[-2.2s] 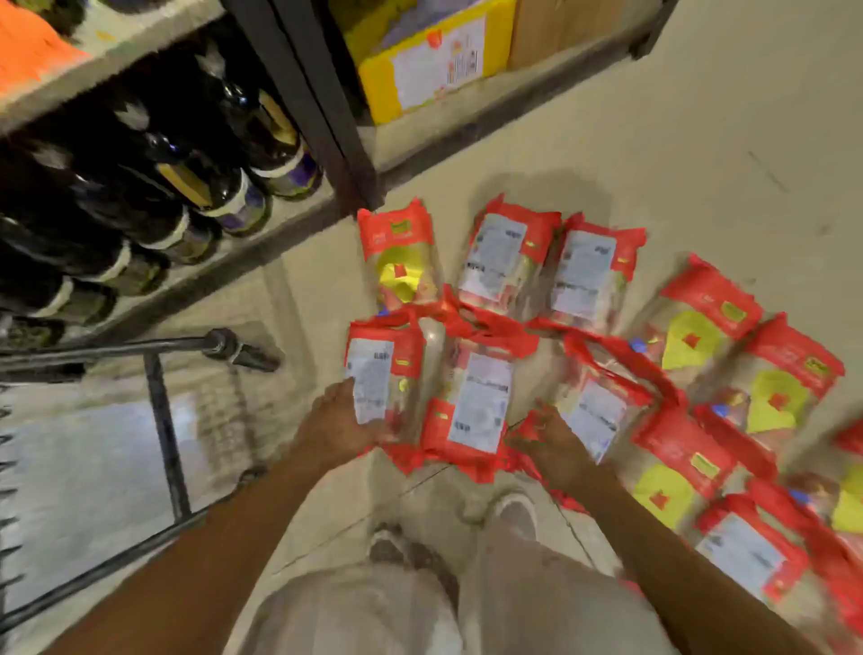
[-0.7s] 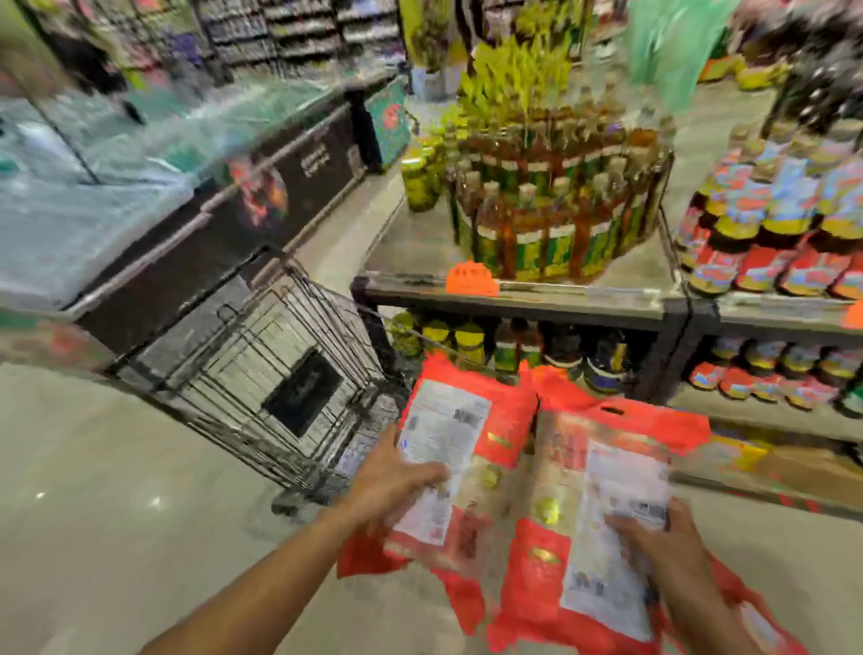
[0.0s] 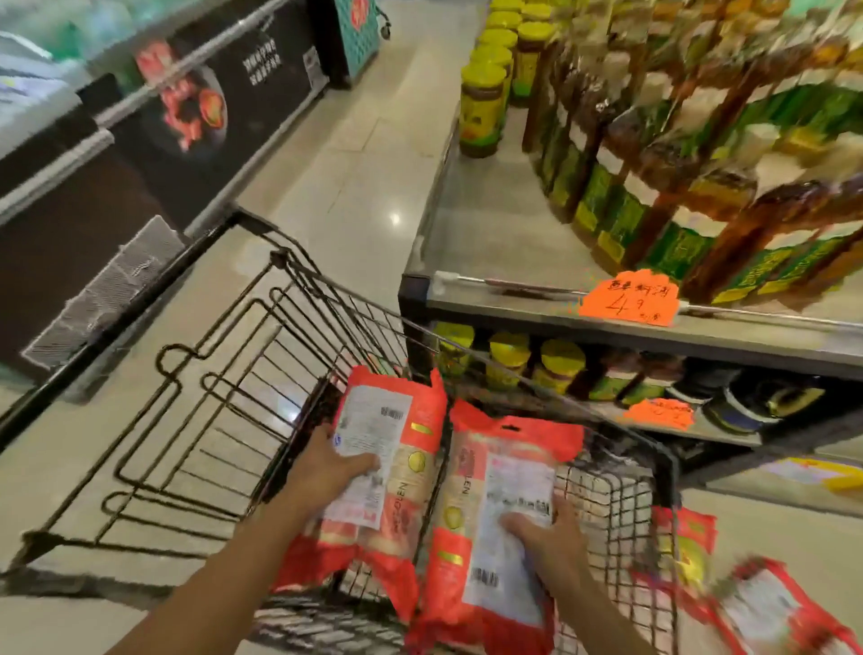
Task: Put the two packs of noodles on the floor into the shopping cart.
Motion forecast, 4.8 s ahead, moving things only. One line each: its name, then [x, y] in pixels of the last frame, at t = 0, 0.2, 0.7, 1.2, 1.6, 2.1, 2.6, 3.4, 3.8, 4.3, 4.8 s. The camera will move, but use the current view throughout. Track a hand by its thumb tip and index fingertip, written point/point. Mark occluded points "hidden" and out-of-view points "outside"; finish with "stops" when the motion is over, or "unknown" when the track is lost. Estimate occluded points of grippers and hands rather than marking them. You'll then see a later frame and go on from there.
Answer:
red noodle pack: [378, 473] [400, 465] [406, 473] [416, 508] [416, 508] [416, 508] [416, 508] [416, 508] [416, 508] [416, 508] hidden
red noodle pack: [496, 527] [485, 516] [474, 503] [482, 496] stops
red noodle pack: [681, 554] [681, 554] [681, 554] [681, 554] [681, 554] [681, 554] [681, 554] [683, 553] [805, 604] outside [390, 642]
red noodle pack: [762, 608] [762, 608] [762, 608] [762, 608] [762, 608] [762, 608] [762, 608] [762, 609] outside outside outside
left hand: [390, 467]/[350, 442] [404, 461]/[377, 446] [393, 466]/[380, 451] [451, 504]/[447, 440] outside outside outside [691, 564]/[667, 551] [826, 634]/[768, 586] outside outside/[332, 598]
right hand: [499, 522]/[524, 506] [483, 501]/[508, 498] [476, 493]/[496, 489] [531, 551]/[581, 503] outside unknown

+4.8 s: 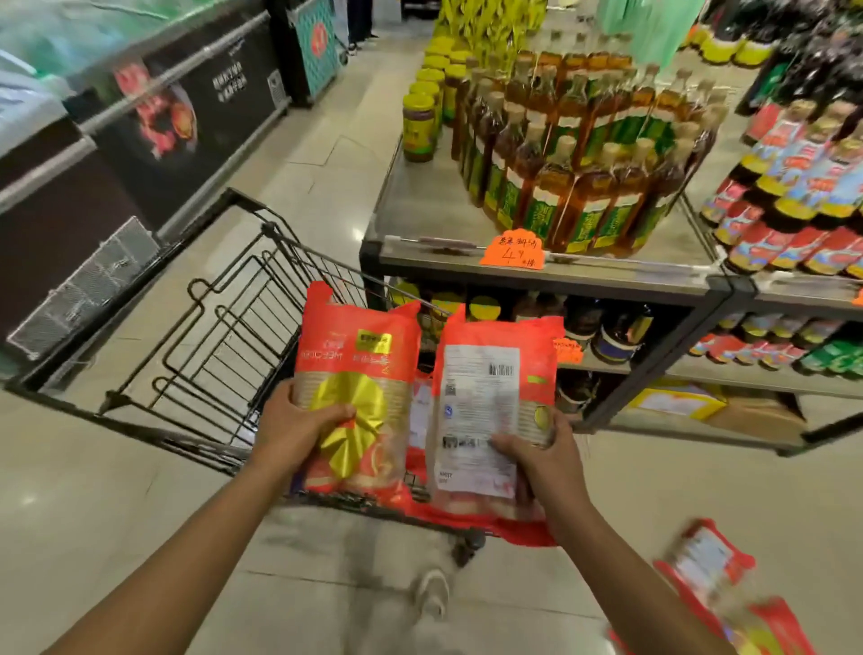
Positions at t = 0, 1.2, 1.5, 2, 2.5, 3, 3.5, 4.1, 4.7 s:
red noodle pack: [355, 398] [364, 377] stops
left hand: [359, 414]/[322, 386] [379, 346]/[376, 319] [413, 329]/[427, 285] outside outside outside outside/[722, 654] outside/[682, 626] outside
right hand: [493, 447]/[521, 412] [449, 366]/[479, 348] [438, 355]/[490, 334] outside outside outside outside outside outside

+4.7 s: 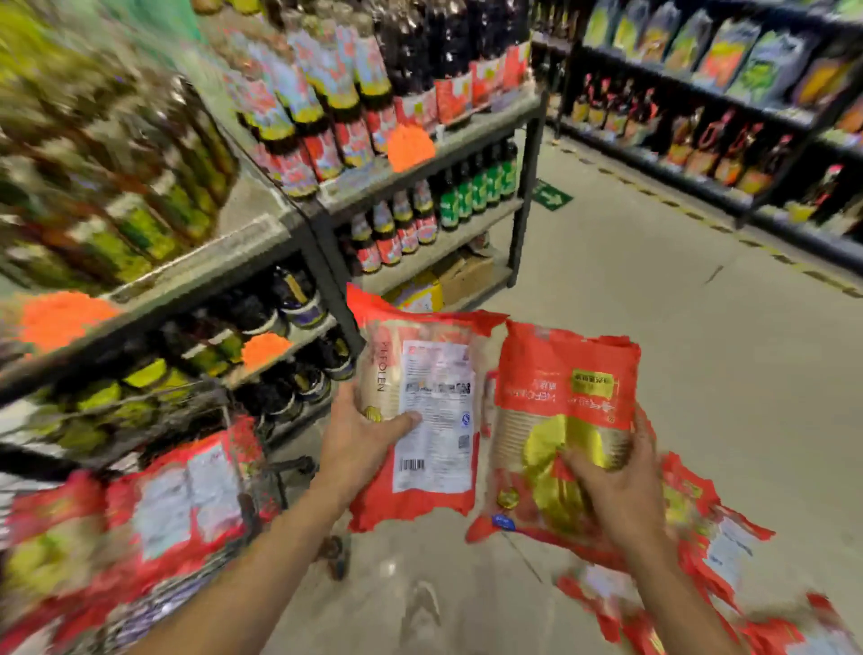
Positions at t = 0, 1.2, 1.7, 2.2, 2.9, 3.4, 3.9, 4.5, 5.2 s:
red noodle pack: [421, 412] [63, 520] [136, 505] [71, 541] stops
red noodle pack: [560, 439] [144, 483] [194, 474] [200, 466] stops
red noodle pack: [507, 403] [507, 403] [507, 403] [507, 403] [507, 403] [507, 403] [507, 403] [508, 404] [494, 329]
red noodle pack: [564, 427] [564, 427] [564, 427] [564, 427] [564, 427] [564, 427] [564, 427] [564, 425] [568, 331]
left hand: [421, 418]/[380, 391] [54, 520]/[37, 517] [120, 502]/[110, 506] outside [364, 639]/[398, 537] [508, 507]/[520, 428] [528, 390]/[528, 355] [511, 409]/[494, 410] [491, 336]/[471, 329]
right hand: [560, 454]/[609, 400] [145, 484]/[165, 439] [184, 476]/[218, 441] [1, 450]/[50, 387] outside [550, 530]/[612, 482] [568, 402]/[596, 388] [560, 424]/[580, 424] [567, 344]/[593, 326]

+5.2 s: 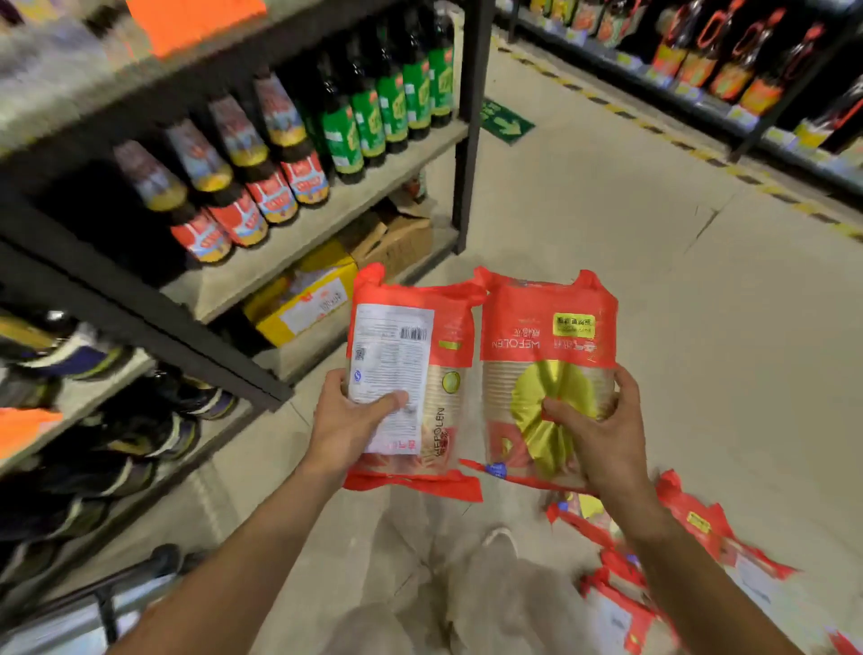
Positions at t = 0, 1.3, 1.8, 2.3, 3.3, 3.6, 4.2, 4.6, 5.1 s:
red noodle pack: [409, 382] hidden outside outside hidden hidden hidden hidden hidden
red noodle pack: [546, 382] hidden outside outside outside stops

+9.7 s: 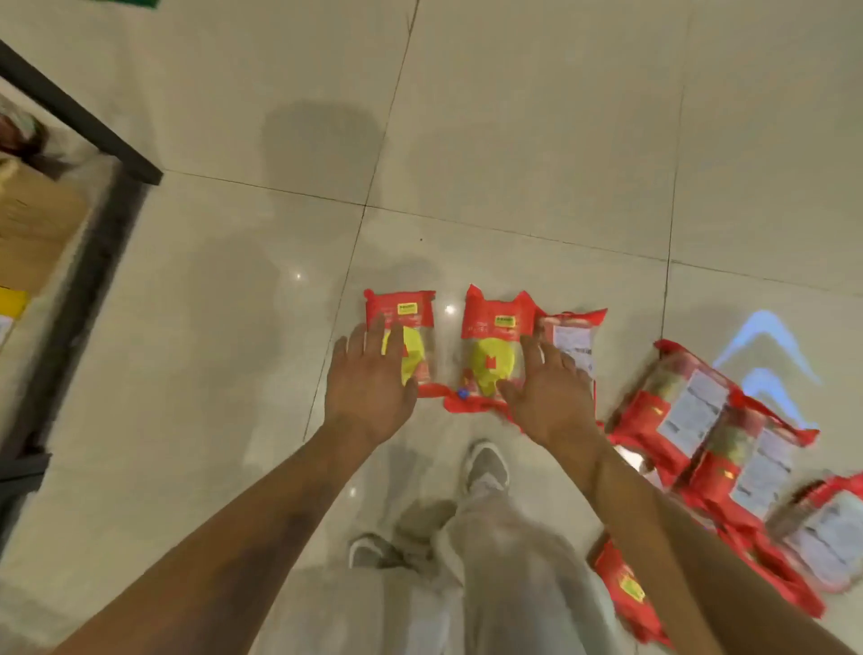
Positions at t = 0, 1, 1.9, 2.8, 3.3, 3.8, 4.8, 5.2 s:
red noodle pack: [402, 340] [208, 321] hidden hidden hidden hidden hidden hidden
red noodle pack: [495, 348] [471, 267] hidden hidden hidden hidden hidden hidden
left hand: [417, 371]/[393, 325] [216, 333]/[142, 317] unknown
right hand: [500, 378]/[530, 334] [477, 298]/[551, 201] unknown

